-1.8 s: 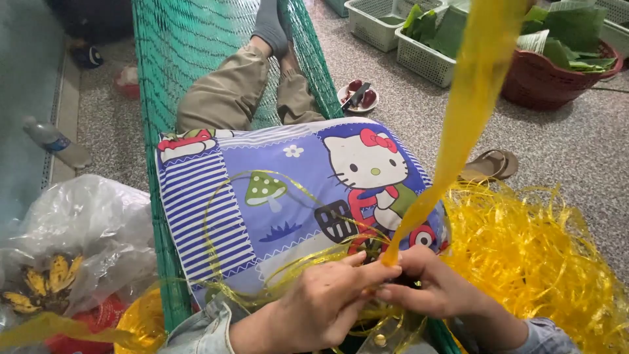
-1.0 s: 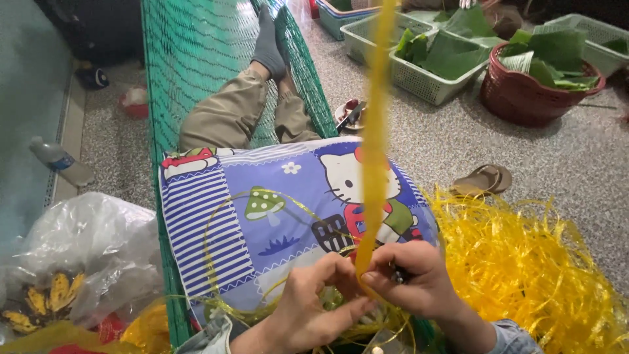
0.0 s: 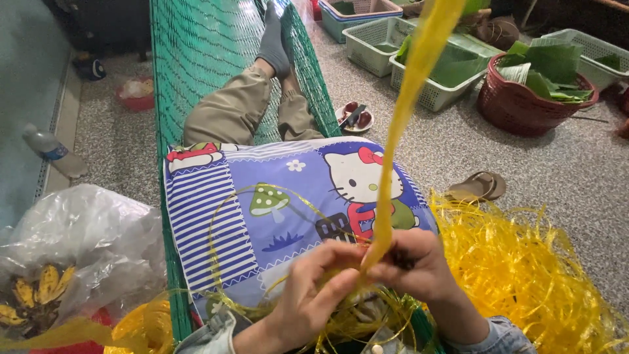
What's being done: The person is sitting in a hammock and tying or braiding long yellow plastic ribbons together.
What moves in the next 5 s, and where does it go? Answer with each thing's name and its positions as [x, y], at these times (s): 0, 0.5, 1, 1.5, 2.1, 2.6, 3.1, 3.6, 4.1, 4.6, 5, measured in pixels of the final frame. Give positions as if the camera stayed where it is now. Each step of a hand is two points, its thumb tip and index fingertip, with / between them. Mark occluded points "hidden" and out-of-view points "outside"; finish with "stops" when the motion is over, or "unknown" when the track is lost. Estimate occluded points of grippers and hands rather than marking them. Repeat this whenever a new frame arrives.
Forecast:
wide yellow plastic ribbon: [386, 187] [345, 207] [363, 192] [399, 191] [413, 189] [376, 185] [398, 188] [365, 192] [339, 183] [354, 171] [374, 185]
small dark metal cutter: [401, 260] [400, 260] [399, 260] [397, 262] [396, 269] [396, 276] [388, 275] [394, 281] [375, 279] [462, 234] [393, 269]
left hand: [357, 273]/[370, 260] [351, 266]/[345, 260] [341, 257]/[338, 256] [351, 259]/[347, 253] [362, 285]/[349, 288] [358, 269]/[339, 259] [355, 262]/[351, 265] [353, 255]/[344, 245] [355, 251]/[372, 211] [357, 247]/[365, 231] [352, 267]/[391, 248]
right hand: [369, 272]/[367, 261] [375, 281]/[374, 240] [362, 273]/[363, 268] [366, 261]/[363, 249] [371, 233]/[373, 231] [373, 267]/[363, 252] [362, 265]/[367, 263] [364, 276]/[356, 277] [353, 276]/[346, 279] [434, 236]/[434, 249] [368, 268]/[369, 285]

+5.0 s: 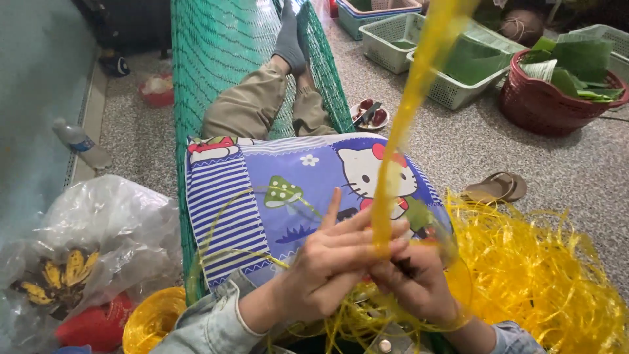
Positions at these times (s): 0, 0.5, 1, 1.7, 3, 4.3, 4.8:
wide yellow plastic ribbon: [386, 182] [353, 127] [400, 187] [376, 166] [403, 186] [422, 193] [419, 188]
small dark metal cutter: [405, 266] [403, 274] [402, 281] hidden [414, 278] [434, 270] [427, 270]
left hand: [364, 262]/[402, 243] [357, 188]/[373, 170] [367, 284]/[403, 248] [367, 259]/[385, 242] [362, 276]/[377, 263] [380, 306]/[396, 284] [391, 291]/[384, 258]
right hand: [379, 265]/[380, 282] [421, 280]/[409, 274] [378, 279]/[384, 294] [460, 231]/[453, 206] [395, 304]/[376, 261] [415, 283]/[390, 244] [384, 273]/[395, 265]

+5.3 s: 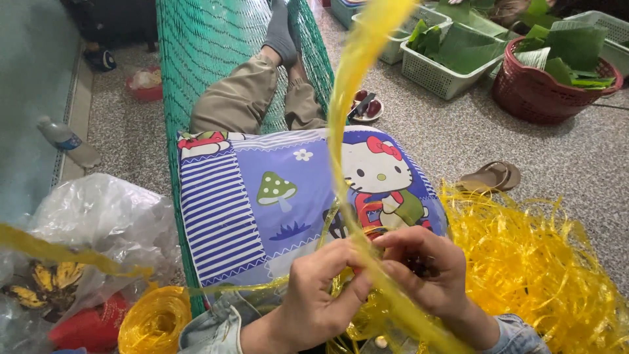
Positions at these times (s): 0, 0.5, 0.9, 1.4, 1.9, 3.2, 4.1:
wide yellow plastic ribbon: [340, 182] [479, 70] [369, 95] [340, 174] [361, 185] [385, 179] [368, 176]
small dark metal cutter: [421, 265] [439, 256] [443, 253] [426, 262] [407, 271] [417, 259] [417, 256]
left hand: [374, 272]/[377, 271] [328, 156]/[291, 77] [419, 143]/[448, 113] [358, 231]/[390, 212] [369, 259]/[350, 262] [371, 247]/[369, 239] [378, 255]/[366, 248]
right hand: [385, 266]/[380, 244] [403, 246]/[393, 234] [408, 242]/[398, 235] [366, 264]/[362, 255] [377, 259]/[377, 258] [381, 252]/[377, 251] [386, 252]/[378, 227]

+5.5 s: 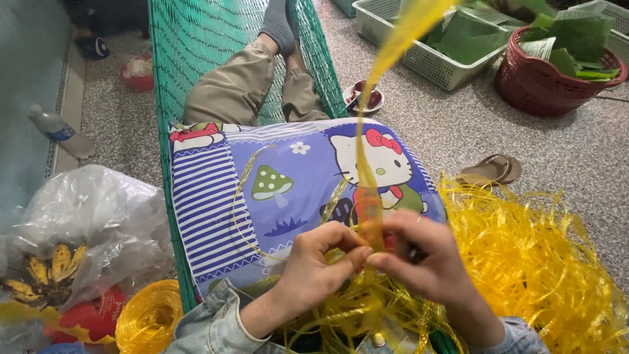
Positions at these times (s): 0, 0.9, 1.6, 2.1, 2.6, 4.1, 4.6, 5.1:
wide yellow plastic ribbon: [366, 177] [361, 173] [381, 171] [356, 173] [363, 172] [401, 81] [346, 156] [339, 135]
small dark metal cutter: [411, 252] [404, 257] [400, 258] [396, 258] [405, 263] [477, 183] [523, 189] [566, 195]
left hand: [369, 252]/[362, 255] [363, 245]/[358, 247] [334, 223]/[322, 195] [367, 249]/[368, 244] [368, 254]/[367, 252] [141, 188]/[155, 185] unknown
right hand: [369, 263]/[367, 231] [374, 251]/[374, 240] [383, 257]/[386, 271] [366, 269]/[361, 261] [376, 253]/[377, 243] [451, 191]/[444, 191] [512, 244]/[520, 250] [548, 208]/[556, 187]

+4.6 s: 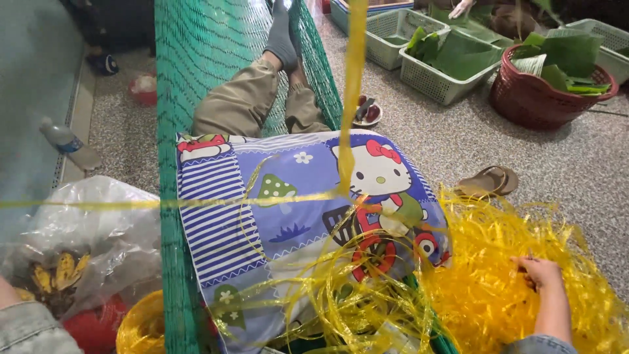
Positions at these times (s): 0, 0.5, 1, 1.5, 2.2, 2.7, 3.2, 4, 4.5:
wide yellow plastic ribbon: [346, 167] [339, 146] [355, 152] [262, 49] [499, 89] [488, 126] [440, 137] [398, 184] [401, 184]
small dark metal cutter: [518, 196] [560, 203] [523, 215] [496, 225] [460, 230] [455, 231] [444, 239] [406, 265] [405, 267]
right hand: [511, 254]/[519, 259] [543, 215]/[550, 195] [401, 215]/[393, 206] [476, 226]/[471, 230] [445, 233]/[456, 245] [442, 236]/[449, 247] [448, 237]/[445, 238] [386, 272]/[382, 277] [382, 284]/[371, 285]

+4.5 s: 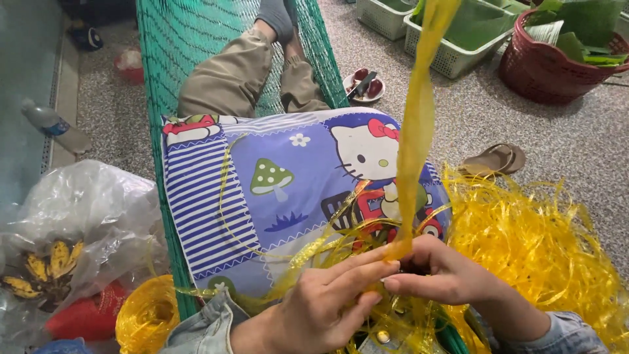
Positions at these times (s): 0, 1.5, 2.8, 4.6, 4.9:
wide yellow plastic ribbon: [410, 177] [365, 176] [345, 154] outside [198, 145]
left hand: [374, 292]/[395, 264] [368, 268]/[365, 259] [332, 215]/[331, 212] [82, 117]/[64, 103] [291, 230]/[288, 214]
right hand: [388, 285]/[374, 285] [378, 261]/[376, 257] [572, 215]/[542, 217] unknown

